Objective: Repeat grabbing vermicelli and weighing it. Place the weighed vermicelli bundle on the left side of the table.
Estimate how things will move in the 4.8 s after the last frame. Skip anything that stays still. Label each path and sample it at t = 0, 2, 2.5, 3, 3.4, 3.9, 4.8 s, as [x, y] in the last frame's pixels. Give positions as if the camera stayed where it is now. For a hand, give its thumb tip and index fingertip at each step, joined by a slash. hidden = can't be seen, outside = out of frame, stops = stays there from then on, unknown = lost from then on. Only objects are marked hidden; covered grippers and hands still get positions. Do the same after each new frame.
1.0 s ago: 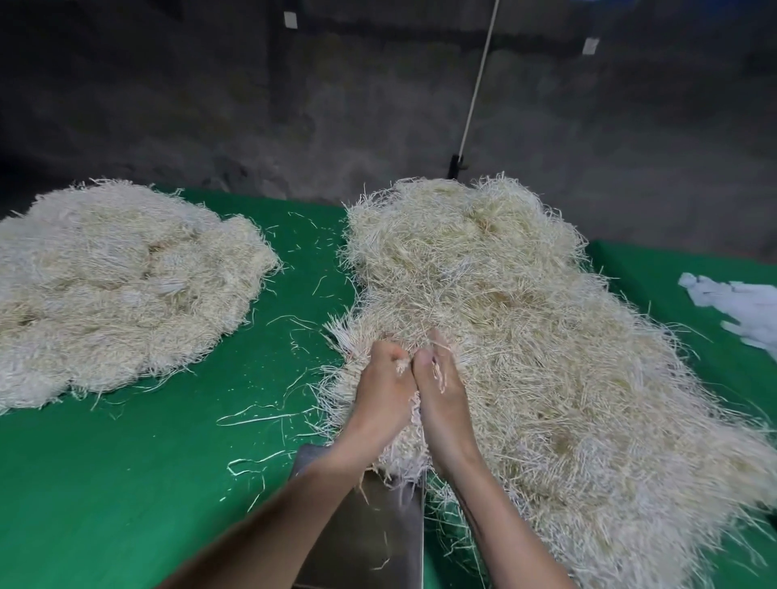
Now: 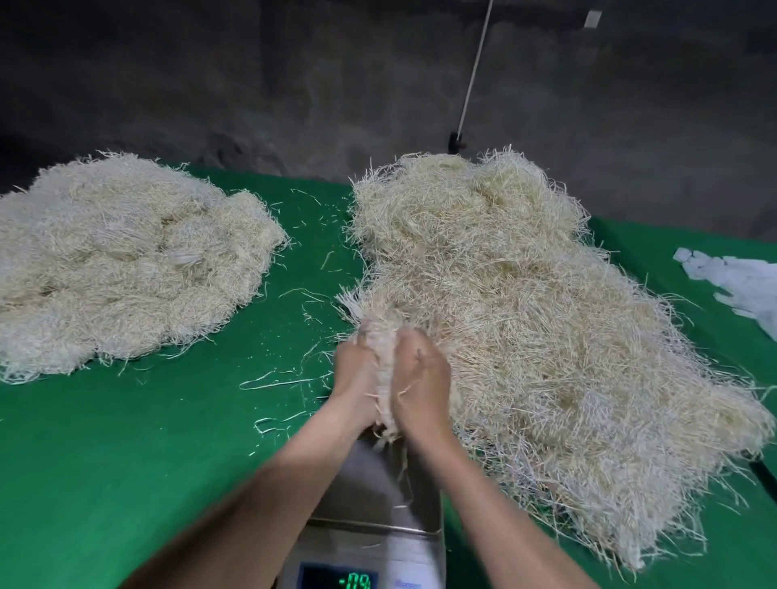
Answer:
compact ball of pale vermicelli: [386, 370] [25, 347] [25, 347] hidden hidden hidden hidden
bundle of pale vermicelli: hidden hidden hidden hidden hidden [577, 309] [503, 256]

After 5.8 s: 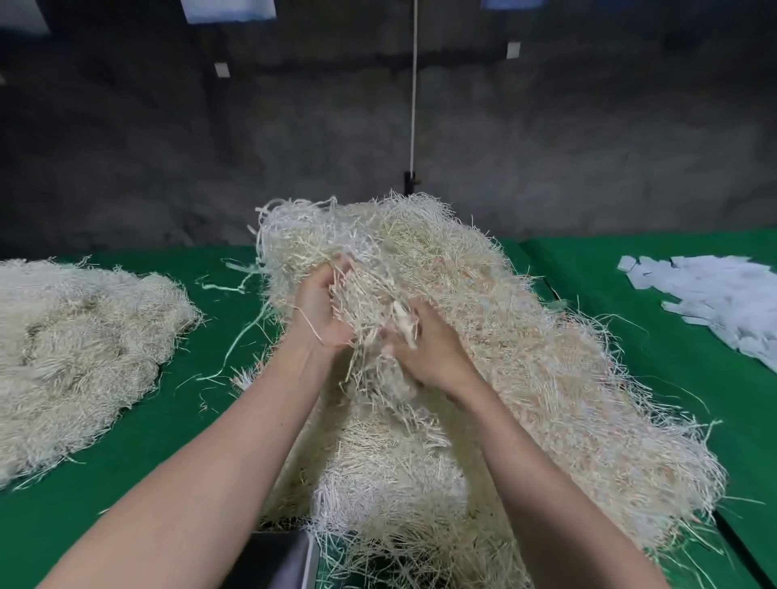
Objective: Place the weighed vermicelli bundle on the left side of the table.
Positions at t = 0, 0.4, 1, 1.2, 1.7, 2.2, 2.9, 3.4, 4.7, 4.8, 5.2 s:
bundle of pale vermicelli: [338, 273] [313, 292] [377, 368] [346, 321] [305, 296] [296, 241] [325, 297] [304, 288] [326, 424] [323, 424] [247, 303]
left hand: [357, 269]/[368, 269] [329, 280]/[332, 280] [355, 402]/[362, 374] [332, 340]/[332, 346] [326, 292]/[340, 290] [325, 239]/[340, 247] [353, 317]/[359, 315] [302, 344]/[282, 314] [331, 460]/[343, 407] [330, 422]/[327, 417] [285, 304]/[283, 301]
right hand: [385, 349]/[398, 296] [458, 397]/[459, 330] [403, 346]/[396, 341] [395, 381]/[401, 363] [435, 420]/[445, 383] [382, 390]/[376, 390] [385, 356]/[378, 357] [426, 387]/[423, 390] [370, 386]/[358, 407] [360, 372]/[353, 378] [431, 420]/[434, 438]

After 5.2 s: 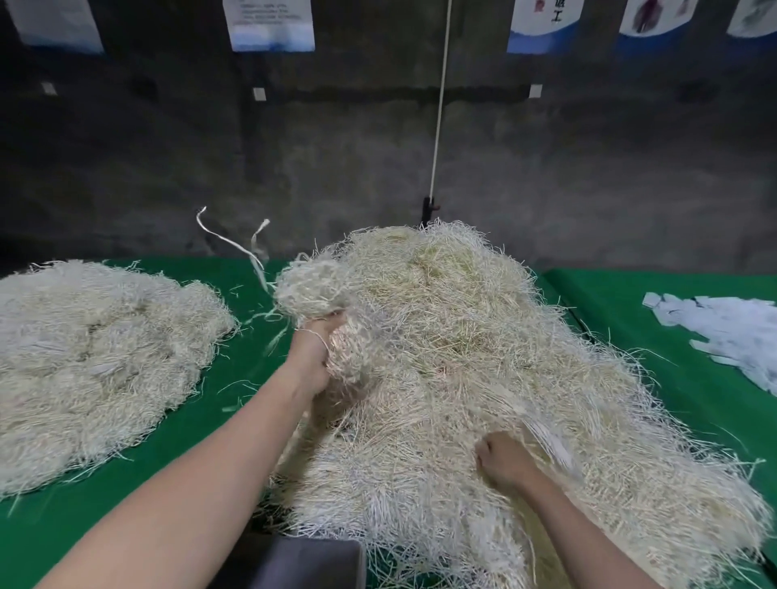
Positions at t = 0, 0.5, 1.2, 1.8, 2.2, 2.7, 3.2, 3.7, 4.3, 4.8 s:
bundle of pale vermicelli: [328, 316] [336, 388] [307, 428] [288, 568] outside outside outside stops
left hand: [355, 320]/[347, 316] [322, 384]/[336, 359] [182, 424]/[207, 387] [267, 549]/[255, 508] [225, 555]/[216, 545] outside/[278, 541] [205, 523]/[213, 507] [206, 522]/[217, 510] [214, 522]/[226, 509] [237, 492]/[250, 483]
right hand: [478, 440]/[482, 458] [292, 455]/[318, 320] [327, 428]/[312, 387] outside/[297, 511] outside/[315, 559] outside/[315, 543] [344, 559]/[317, 516] [324, 555]/[304, 522] [322, 552]/[303, 520] [397, 513]/[385, 483]

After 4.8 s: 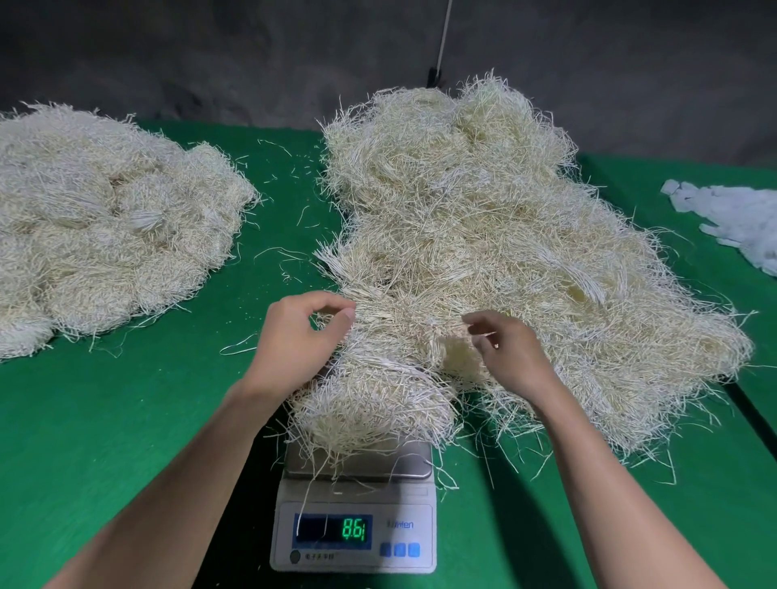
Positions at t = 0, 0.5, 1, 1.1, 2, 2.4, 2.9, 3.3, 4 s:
small tuft of pale vermicelli: hidden hidden [489, 258] [486, 231] [444, 204] [415, 209] [406, 267] [413, 248] [402, 272]
left hand: [350, 308]/[359, 302] [416, 262]/[425, 259] [495, 245]/[482, 242] [507, 248]/[490, 236] [436, 189]/[434, 181] [427, 169]/[429, 176] [410, 278]/[382, 269] [418, 244]/[417, 245] [412, 286]/[396, 275]
right hand: [474, 334]/[460, 315] [422, 353]/[428, 312] [488, 230]/[488, 213] [492, 216]/[486, 199] [487, 245]/[493, 162] [444, 279]/[444, 280] [523, 262]/[524, 273] [437, 271]/[415, 231] [465, 189]/[455, 133]

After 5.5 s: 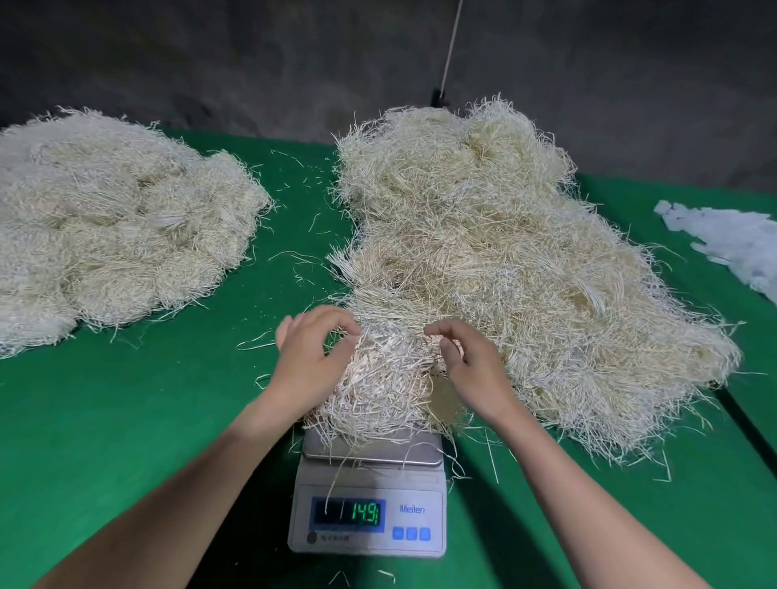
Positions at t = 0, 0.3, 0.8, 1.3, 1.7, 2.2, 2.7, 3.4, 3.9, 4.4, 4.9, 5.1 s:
bundle of pale vermicelli: [379, 391] [379, 391] [379, 391] [379, 391] [373, 400] [362, 303] [393, 262] [405, 204] [520, 142] [420, 207] [430, 280] [415, 287]
left hand: [354, 332]/[363, 332] [355, 305]/[365, 307] [351, 299]/[363, 302] [354, 297]/[364, 303] [376, 383]/[383, 380] [377, 271]/[374, 278] [383, 229]/[398, 220] [384, 198]/[415, 225] [331, 236]/[341, 248] [400, 154]/[426, 180] [424, 224]/[419, 252] [410, 224]/[427, 257]
right hand: [441, 341]/[422, 330] [445, 328]/[424, 318] [442, 329]/[422, 321] [438, 329]/[418, 325] [395, 439]/[372, 348] [356, 336]/[353, 280] [413, 188]/[436, 161] [419, 123]/[421, 152] [532, 95]/[567, 129] [422, 186]/[435, 176] [454, 220]/[451, 237] [434, 230]/[427, 242]

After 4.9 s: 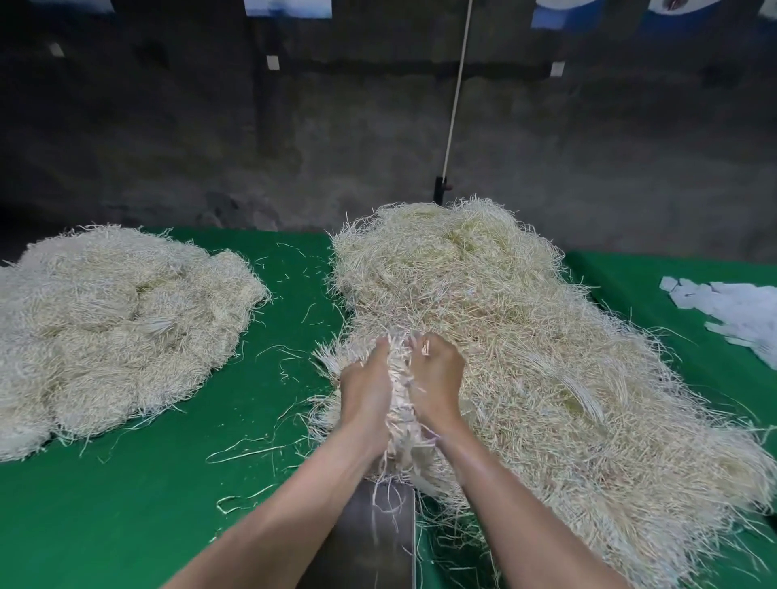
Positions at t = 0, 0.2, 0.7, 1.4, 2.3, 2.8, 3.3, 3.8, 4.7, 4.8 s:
bundle of pale vermicelli: [399, 391] [383, 400] [415, 357] [397, 412] [390, 390] [403, 430] [377, 436] [382, 401] [393, 443] [396, 420]
left hand: [384, 339]/[385, 363] [370, 339]/[391, 370] [389, 341]/[393, 347] [376, 354]/[388, 370] [381, 344]/[393, 362] [391, 374]/[400, 401] [379, 364]/[380, 377] [376, 349]/[388, 361] [403, 352]/[414, 374] [363, 349]/[375, 366]
right hand: [415, 334]/[408, 355] [392, 347]/[384, 361] [443, 311]/[440, 321] [415, 355]/[408, 393] [395, 364]/[385, 379] [417, 350]/[406, 390] [362, 364]/[364, 337] [396, 364]/[388, 373] [375, 379]/[385, 350] [408, 362]/[406, 361]

